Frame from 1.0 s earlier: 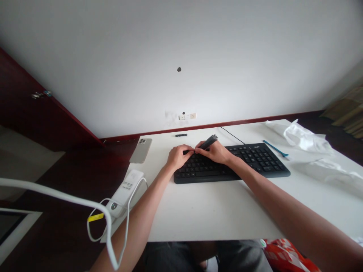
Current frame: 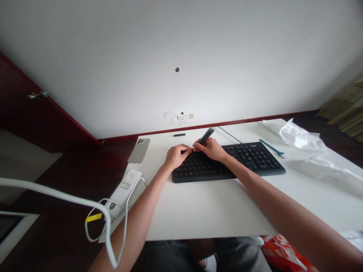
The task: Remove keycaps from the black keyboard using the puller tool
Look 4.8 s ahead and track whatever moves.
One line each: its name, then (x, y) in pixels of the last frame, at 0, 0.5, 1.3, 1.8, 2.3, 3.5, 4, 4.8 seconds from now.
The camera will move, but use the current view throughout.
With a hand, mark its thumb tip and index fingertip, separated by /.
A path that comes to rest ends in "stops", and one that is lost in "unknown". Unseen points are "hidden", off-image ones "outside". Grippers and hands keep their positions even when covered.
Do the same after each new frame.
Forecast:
black keycap puller tool: (206, 136) (206, 140) (209, 149) (208, 154) (206, 145) (212, 142) (214, 139) (211, 135)
right hand: (195, 145)/(195, 150) (195, 148)/(195, 151) (199, 153)/(194, 153) (200, 156)/(193, 155) (196, 151)/(194, 149) (195, 147)/(198, 143) (199, 141)/(200, 142) (200, 140)/(199, 139)

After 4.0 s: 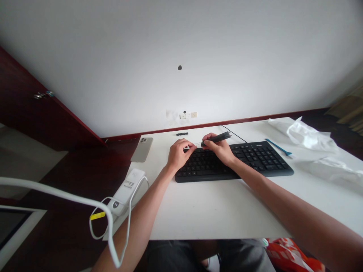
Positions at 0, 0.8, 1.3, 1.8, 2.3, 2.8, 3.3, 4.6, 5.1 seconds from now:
black keycap puller tool: (218, 138) (215, 135) (202, 142) (172, 128) (172, 127) (171, 127) (171, 128) (173, 128) (174, 127)
small black keycap: (202, 144) (202, 144) hidden hidden hidden hidden (192, 132) (189, 133) (189, 133)
left hand: (196, 147)/(194, 150) (196, 148)/(195, 149) (195, 147)/(196, 141) (174, 136)/(172, 134) stops
right hand: (203, 141)/(204, 141) (203, 140)/(203, 138) (199, 148)/(197, 144) (194, 152)/(191, 153) (198, 148)/(195, 147) (209, 138)/(206, 137) (195, 132)/(192, 131) (193, 134)/(189, 132) (191, 133)/(189, 131)

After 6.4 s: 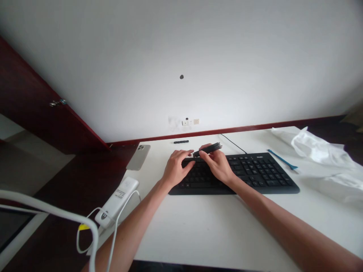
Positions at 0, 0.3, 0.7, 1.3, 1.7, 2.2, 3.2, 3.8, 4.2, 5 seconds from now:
black keycap puller tool: (208, 150) (215, 146) (214, 147) (210, 151) (207, 150) (213, 148) (211, 152) (214, 146) (214, 145) (211, 153)
left hand: (194, 161)/(196, 151) (194, 163)/(196, 157) (195, 166)/(198, 161) unknown
right hand: (201, 151)/(200, 152) (208, 146)/(207, 149) (207, 150)/(206, 152) (205, 155)/(205, 155) (200, 155)/(208, 163) (204, 153)/(203, 158) (202, 157)/(201, 159) (203, 151)/(208, 160) (204, 150)/(210, 159) (201, 161)/(201, 157)

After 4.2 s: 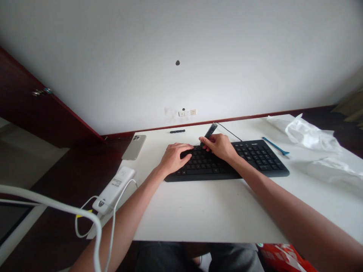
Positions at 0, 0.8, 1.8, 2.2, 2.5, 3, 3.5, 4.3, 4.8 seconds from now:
black keycap puller tool: (209, 133) (207, 141) (206, 135) (208, 148) (208, 149) (205, 141) (211, 140) (210, 140) (204, 131)
right hand: (200, 138)/(205, 147) (197, 149)/(196, 146) (195, 145)/(196, 145) (196, 151)/(194, 149) (195, 151)/(194, 150) (191, 149)/(192, 148) (194, 142)/(196, 146) (193, 142)/(196, 148) (191, 135)/(193, 145)

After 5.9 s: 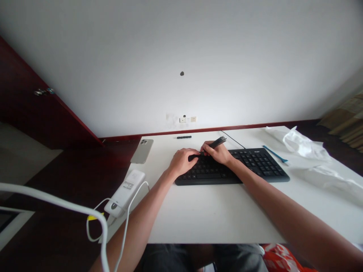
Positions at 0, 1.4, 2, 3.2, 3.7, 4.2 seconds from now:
black keycap puller tool: (216, 144) (214, 138) (215, 146) (200, 140) (169, 131) (165, 133)
small black keycap: hidden hidden hidden hidden (200, 154) (201, 146)
left hand: (197, 158)/(202, 155) (197, 158)/(202, 155) (197, 158)/(201, 155) (192, 146)/(192, 146) (173, 138)/(173, 139) (169, 139)/(169, 142)
right hand: (204, 146)/(202, 153) (202, 140)/(202, 150) (203, 146)/(206, 153) (197, 155)/(199, 151) (200, 155)/(198, 155) (202, 146)/(200, 145)

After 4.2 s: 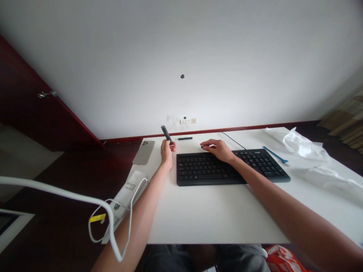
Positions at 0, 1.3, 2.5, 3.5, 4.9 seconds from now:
black keycap puller tool: (167, 134) (167, 132) (168, 131) (186, 133) (219, 146)
small black keycap: (202, 147) (195, 138) (194, 137) hidden (200, 137)
left hand: (170, 140)/(171, 143) (172, 137)/(171, 137) (174, 137)/(171, 136) (184, 142)/(183, 136) (199, 152)/(201, 152)
right hand: (203, 147)/(201, 146) (197, 138)/(193, 137) (196, 138)/(192, 135) (190, 141)/(188, 134) (214, 146)/(214, 150)

